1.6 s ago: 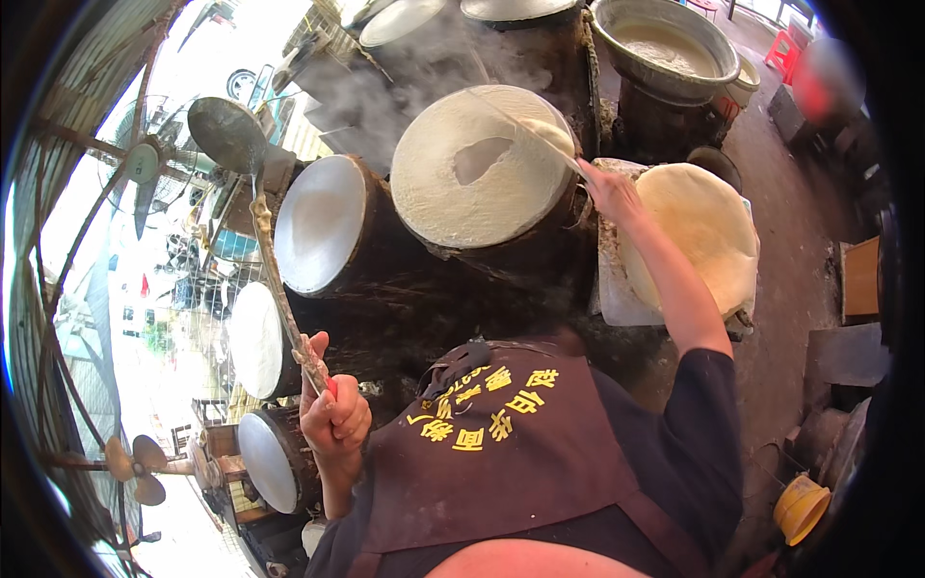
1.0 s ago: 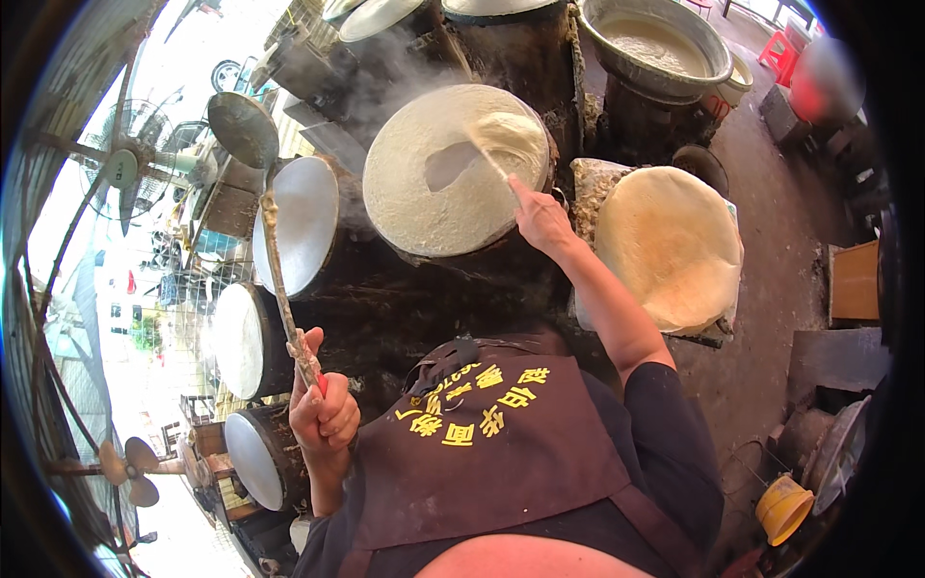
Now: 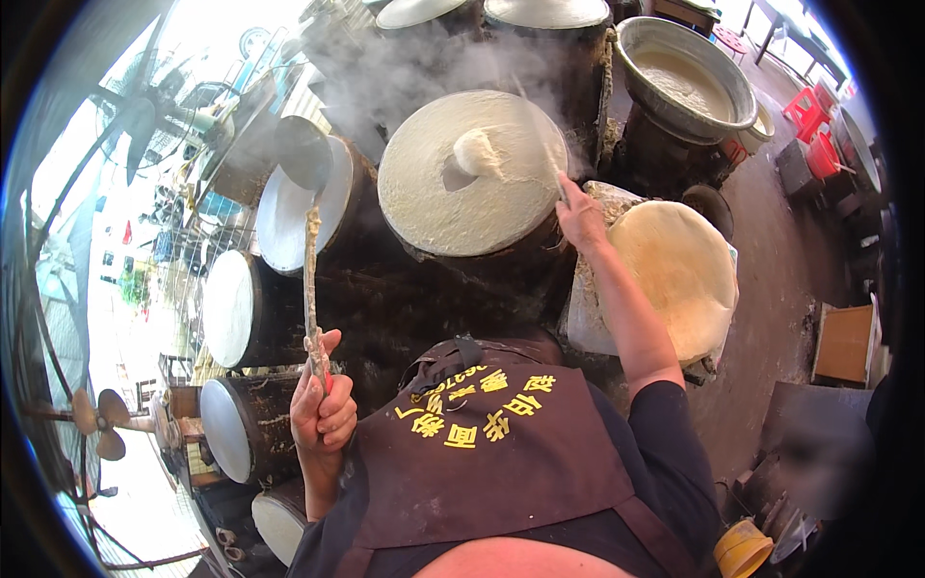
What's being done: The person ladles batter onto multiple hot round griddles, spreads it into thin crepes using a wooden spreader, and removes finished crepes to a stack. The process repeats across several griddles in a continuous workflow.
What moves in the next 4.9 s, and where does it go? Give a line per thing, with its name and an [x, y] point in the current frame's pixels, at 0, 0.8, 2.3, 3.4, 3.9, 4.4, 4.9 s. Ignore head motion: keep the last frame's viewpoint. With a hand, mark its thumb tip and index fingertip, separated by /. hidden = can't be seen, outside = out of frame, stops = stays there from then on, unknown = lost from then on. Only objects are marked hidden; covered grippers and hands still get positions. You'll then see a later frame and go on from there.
long-handled metal ladle: [311, 238] [370, 253] [311, 358] [283, 518] [451, 562] [436, 561] [435, 561]
long flat wooden spreader stick: [543, 142] [534, 205] [450, 266] [300, 398] [326, 449] [343, 486] [416, 516]
left hand: [309, 378]/[332, 336] [356, 325]/[375, 307] [311, 413]/[315, 386] [337, 542]/[319, 532] [483, 557]/[474, 563] [480, 564]/[456, 570] [470, 560]/[462, 555]
right hand: [558, 205]/[558, 172] [561, 240]/[548, 205] [497, 324]/[481, 292] [370, 386]/[346, 382] [382, 427]/[359, 427] [387, 462]/[367, 465] [407, 470]/[402, 483]

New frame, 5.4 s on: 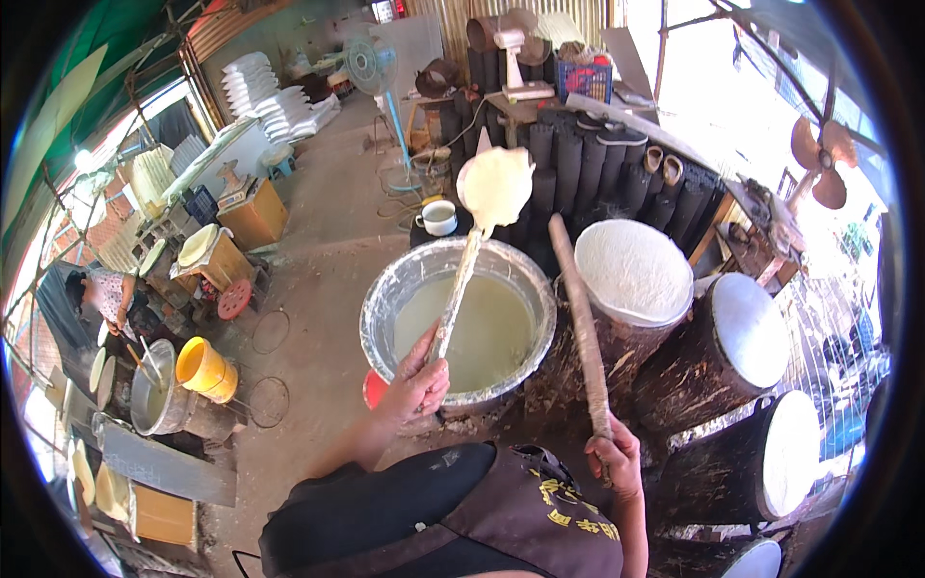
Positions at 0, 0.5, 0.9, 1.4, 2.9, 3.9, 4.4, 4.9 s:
long-handled metal ladle: [471, 253] [489, 313] [605, 339] [748, 555] [794, 543] [833, 480] hidden hidden
long flat wooden spreader stick: [582, 325] [557, 349] [668, 386] outside hidden hidden hidden hidden
left hand: [443, 365]/[441, 323] [459, 360]/[470, 347] [546, 370]/[565, 352] [724, 535]/[728, 538] [790, 498]/[781, 516] [807, 436]/[799, 459] [804, 460]/[797, 480] [807, 459]/[801, 478]
right hand: [598, 442]/[598, 411] [571, 410]/[575, 380] [618, 475]/[637, 453] outside outside unknown

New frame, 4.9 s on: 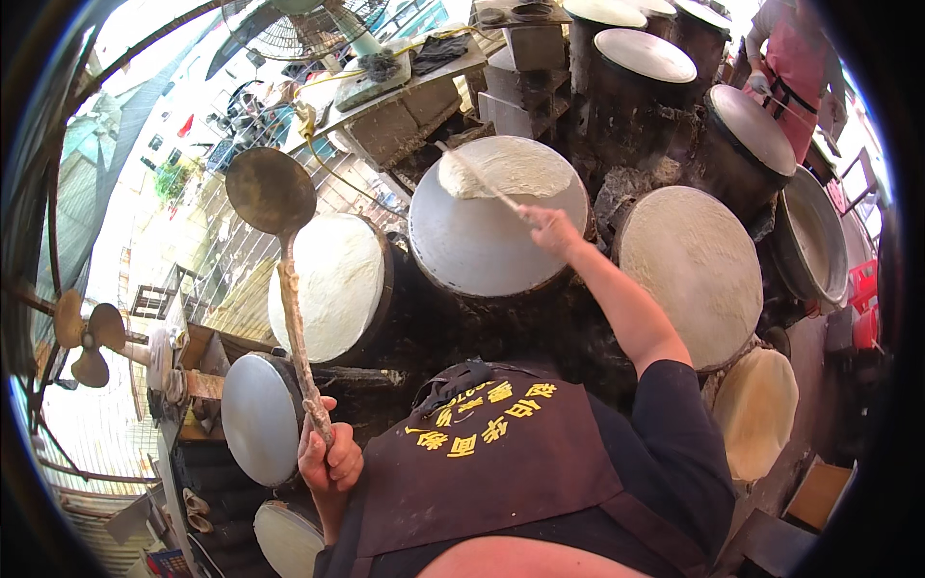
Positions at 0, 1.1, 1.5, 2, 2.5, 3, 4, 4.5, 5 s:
long-handled metal ladle: [289, 282] [284, 295] [285, 301] [286, 301] [300, 301] [312, 285] [319, 293] [328, 279] [337, 271]
long flat wooden spreader stick: [486, 182] [502, 190] [490, 216] [484, 203] [501, 222] [525, 217] [482, 298] [523, 279] [545, 246]
left hand: [306, 435]/[326, 397] [306, 444]/[328, 409] [312, 452]/[334, 416] [317, 454]/[338, 417] [332, 457]/[353, 418] [308, 423]/[335, 391] [285, 416]/[315, 383] [302, 416]/[326, 379] [313, 416]/[340, 379]
right hand: [537, 239]/[523, 215] [562, 216]/[546, 202] [570, 217]/[550, 207] [564, 202]/[545, 198] [586, 210]/[569, 210] [570, 316]/[566, 281] [514, 364]/[516, 337] [557, 343]/[559, 315] [575, 305]/[576, 277]

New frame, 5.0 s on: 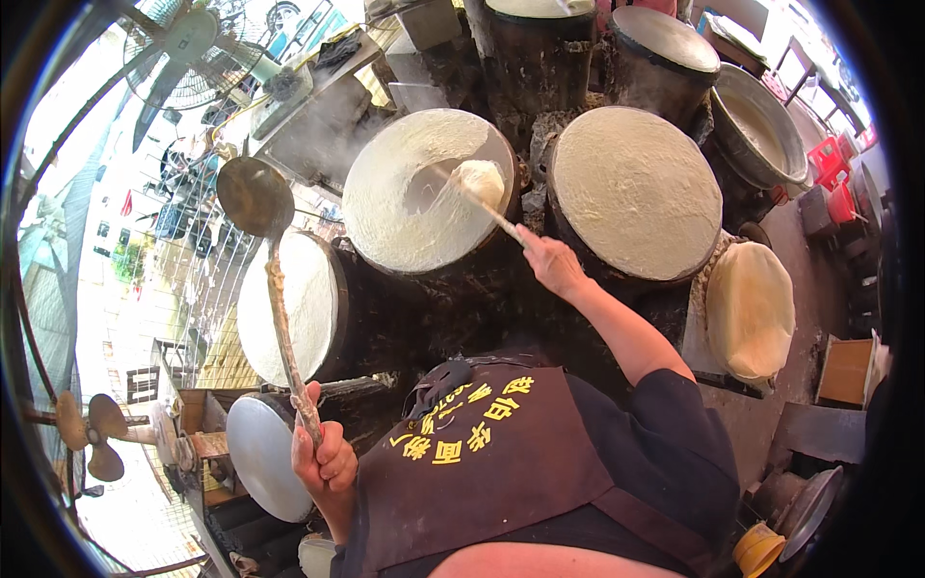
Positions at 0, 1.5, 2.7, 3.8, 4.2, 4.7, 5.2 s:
long-handled metal ladle: [276, 282] [308, 273] [353, 306] [390, 283] [343, 334] [335, 370] [339, 463]
long flat wooden spreader stick: [480, 204] [465, 176] [474, 216] [493, 274] [477, 239] [438, 321] [382, 361]
left hand: [293, 428]/[309, 386] [316, 414]/[336, 369] [351, 395]/[369, 368] [385, 327]/[400, 310] [355, 428]/[357, 393] [358, 447]/[353, 418] [370, 520]/[363, 497]
right hand: [528, 252]/[520, 225] [501, 234]/[491, 205] [536, 252]/[514, 225] [522, 329]/[515, 297] [518, 291]/[501, 262] [528, 362]/[509, 338] [473, 404]/[447, 380]

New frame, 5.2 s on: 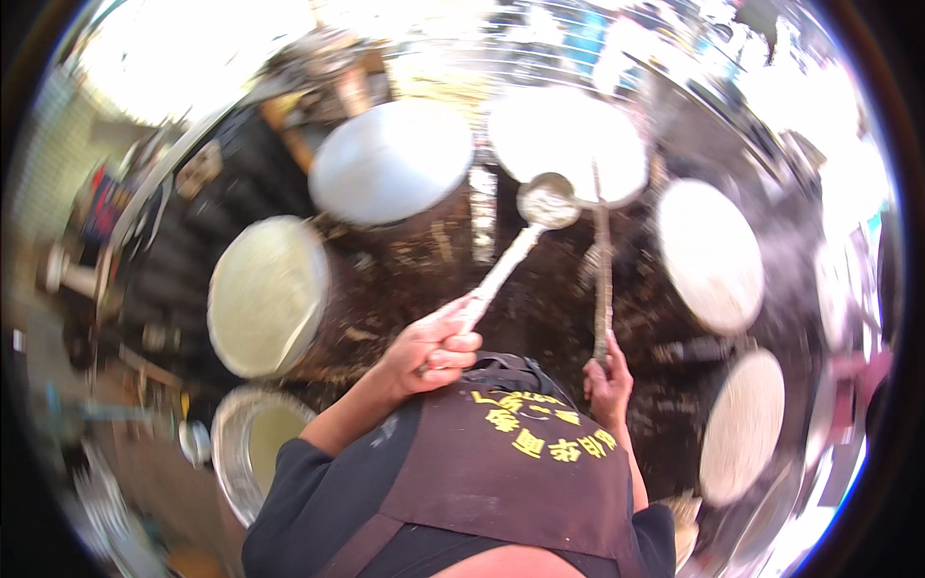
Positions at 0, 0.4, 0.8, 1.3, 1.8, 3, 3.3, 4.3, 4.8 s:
long-handled metal ladle: [512, 257] [339, 284] [243, 416] [323, 488] [343, 479] stops
long flat wooden spreader stick: [603, 267] [451, 200] [342, 283] [345, 391] [323, 403] [313, 438] [314, 452] [314, 444] [316, 443]
left hand: [464, 318]/[483, 298] [358, 350]/[362, 317] [296, 443]/[285, 432] [332, 480]/[340, 483] [353, 464]/[358, 459] unknown
right hand: [591, 367]/[605, 335] [507, 316]/[502, 280] [444, 331]/[424, 314] [427, 373]/[402, 367] [397, 383]/[373, 378] [375, 394]/[352, 396] [372, 402]/[350, 407] [370, 398]/[350, 400] [373, 397]/[353, 399]

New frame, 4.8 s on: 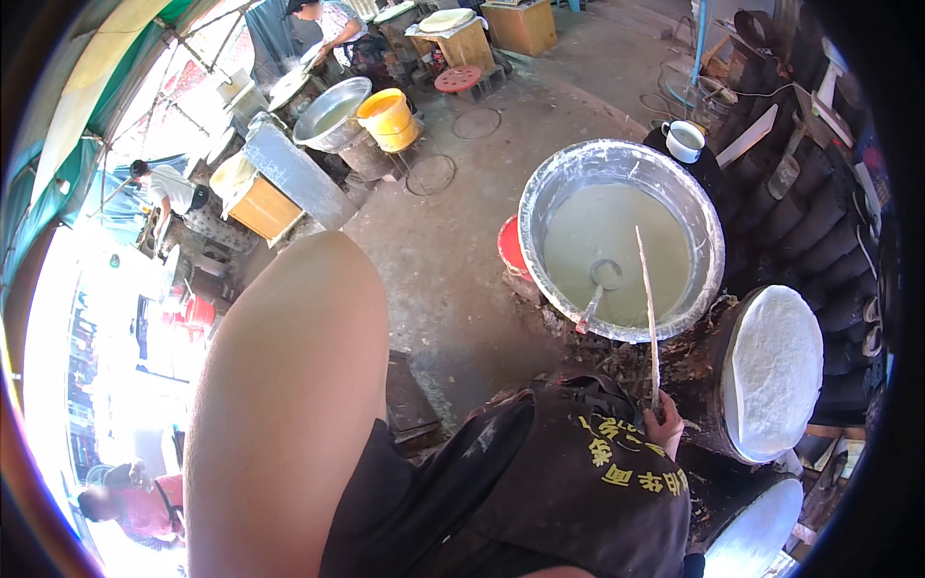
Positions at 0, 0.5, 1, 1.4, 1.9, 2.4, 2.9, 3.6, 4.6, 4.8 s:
long-handled metal ladle: [597, 295] [597, 295] [597, 295] [597, 295] [607, 284] [605, 299] [619, 290] [641, 271] [627, 234] [684, 265]
long flat wooden spreader stick: [652, 318] [651, 321] [658, 320] [661, 335] [661, 346] [670, 363] [660, 375] [677, 345] [669, 334] [702, 362]
right hand: [648, 412]/[659, 390] [645, 415]/[658, 393] [644, 413]/[659, 393] [635, 417]/[651, 402] [629, 423]/[645, 410] [625, 434]/[642, 424] [614, 444]/[639, 431] [644, 448]/[664, 421] [638, 411]/[658, 390] [647, 432]/[667, 413]

